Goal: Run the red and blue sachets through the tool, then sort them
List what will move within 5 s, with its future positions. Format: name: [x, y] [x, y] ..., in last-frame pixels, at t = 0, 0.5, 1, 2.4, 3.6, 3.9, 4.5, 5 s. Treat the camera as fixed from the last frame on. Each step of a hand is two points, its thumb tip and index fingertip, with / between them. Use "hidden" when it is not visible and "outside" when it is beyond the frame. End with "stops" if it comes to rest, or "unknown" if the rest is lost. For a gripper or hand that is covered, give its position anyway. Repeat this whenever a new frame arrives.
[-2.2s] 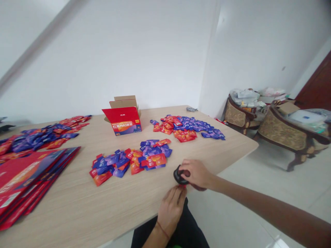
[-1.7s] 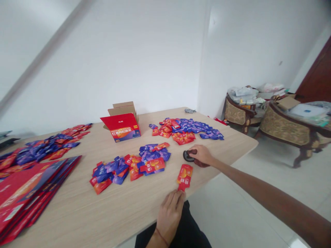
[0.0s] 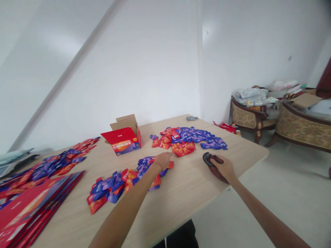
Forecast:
black and dark red hand tool: [213, 163] [213, 163] [213, 163] [209, 166] [182, 201] [193, 175] [198, 171] [197, 171]
red sachet: hidden [178, 147] [178, 151] [187, 194] [186, 191] [186, 194] [182, 198] [183, 198]
left hand: [169, 160]/[174, 155] [183, 155]/[180, 151] [181, 156]/[181, 154] [182, 227]/[190, 216] [184, 227]/[190, 216] [183, 227]/[190, 216] [174, 210]/[175, 207] [178, 221]/[181, 214]
right hand: [212, 159]/[213, 157] [212, 159]/[212, 156] [212, 159]/[212, 156] [208, 162]/[207, 158] [183, 202]/[181, 200] [194, 174]/[192, 174] [197, 170]/[196, 167] [198, 170]/[196, 167]

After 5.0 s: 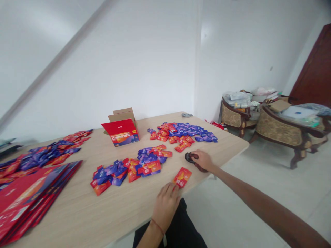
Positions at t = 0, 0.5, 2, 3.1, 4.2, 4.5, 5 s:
black and dark red hand tool: [192, 158] [175, 183] [199, 157] stops
right hand: [193, 157]/[191, 155] [176, 184]/[175, 184] [198, 155]/[197, 154] [200, 154]/[199, 152] stops

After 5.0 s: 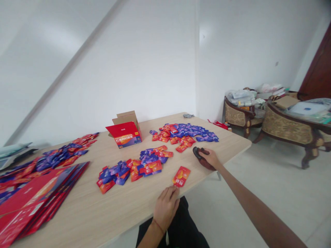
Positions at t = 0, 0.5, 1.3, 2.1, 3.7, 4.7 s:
red sachet: [182, 176] [181, 177] [181, 177] [181, 177] [151, 161] [151, 161]
left hand: [177, 198]/[181, 190] [177, 198]/[181, 190] [177, 198]/[181, 190] [177, 197]/[181, 190] [151, 163]/[155, 152] unknown

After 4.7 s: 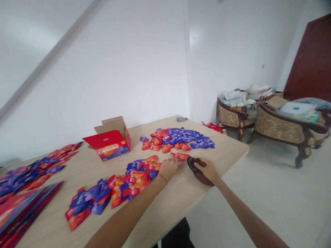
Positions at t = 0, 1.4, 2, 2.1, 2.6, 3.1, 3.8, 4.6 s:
black and dark red hand tool: [197, 167] [190, 170] [168, 201] [169, 204] [167, 191] [179, 171] [181, 174] [180, 181]
red sachet: hidden [177, 190] [176, 194] [177, 189] [176, 200] [176, 194] [177, 201] [176, 200]
right hand: [195, 163]/[194, 162] [190, 173]/[190, 162] [170, 201]/[166, 197] [171, 205]/[167, 203] [169, 192]/[166, 189] [180, 168]/[178, 164] [181, 173]/[178, 166] [182, 179]/[179, 178]

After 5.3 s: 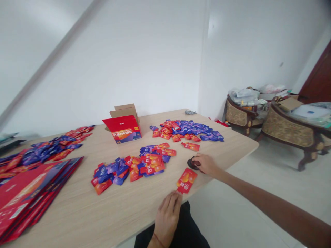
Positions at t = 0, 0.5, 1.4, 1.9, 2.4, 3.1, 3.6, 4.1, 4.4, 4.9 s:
black and dark red hand tool: [195, 164] [211, 152] stops
red sachet: [187, 180] [188, 178] [158, 149] [160, 153] stops
left hand: [177, 204]/[183, 194] [190, 189]/[188, 175] [155, 154]/[161, 153] [156, 164]/[161, 160] [138, 238]/[143, 210] [138, 246]/[144, 211] [139, 246]/[144, 210] [139, 245]/[144, 210] [139, 245]/[144, 209] [139, 242]/[144, 209]
right hand: [196, 163]/[193, 162] [212, 150]/[212, 148] [212, 151]/[212, 148] [212, 151]/[212, 148] [212, 153]/[212, 149] stops

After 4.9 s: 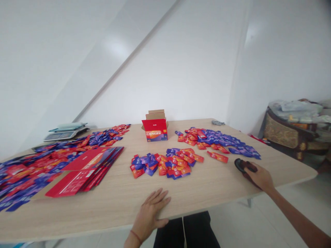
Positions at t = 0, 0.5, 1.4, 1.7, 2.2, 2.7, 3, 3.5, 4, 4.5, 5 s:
black and dark red hand tool: [245, 168] [245, 167] [244, 166] [243, 165] [243, 166] [243, 165] [243, 165] [243, 165] [243, 166] [220, 170] [219, 166]
blue sachet: hidden hidden hidden hidden hidden [233, 142] [226, 142] [216, 178] [216, 175] [215, 183] [215, 181]
left hand: [166, 225]/[172, 198] [166, 223]/[171, 198] [166, 219]/[171, 197] [183, 189]/[185, 183] [236, 148]/[235, 145] [235, 145]/[233, 142] [221, 134]/[220, 134] [219, 167]/[220, 168] [219, 204]/[222, 195] [211, 203]/[216, 199] [211, 203]/[216, 199]
right hand: [245, 167]/[248, 163] [245, 167]/[247, 163] [245, 166]/[246, 162] [245, 166]/[245, 161] [245, 166]/[243, 160] [245, 165]/[243, 160] [245, 166]/[244, 161] [246, 166]/[245, 161] [244, 165]/[245, 161] [222, 172]/[219, 167] [220, 164]/[217, 163]

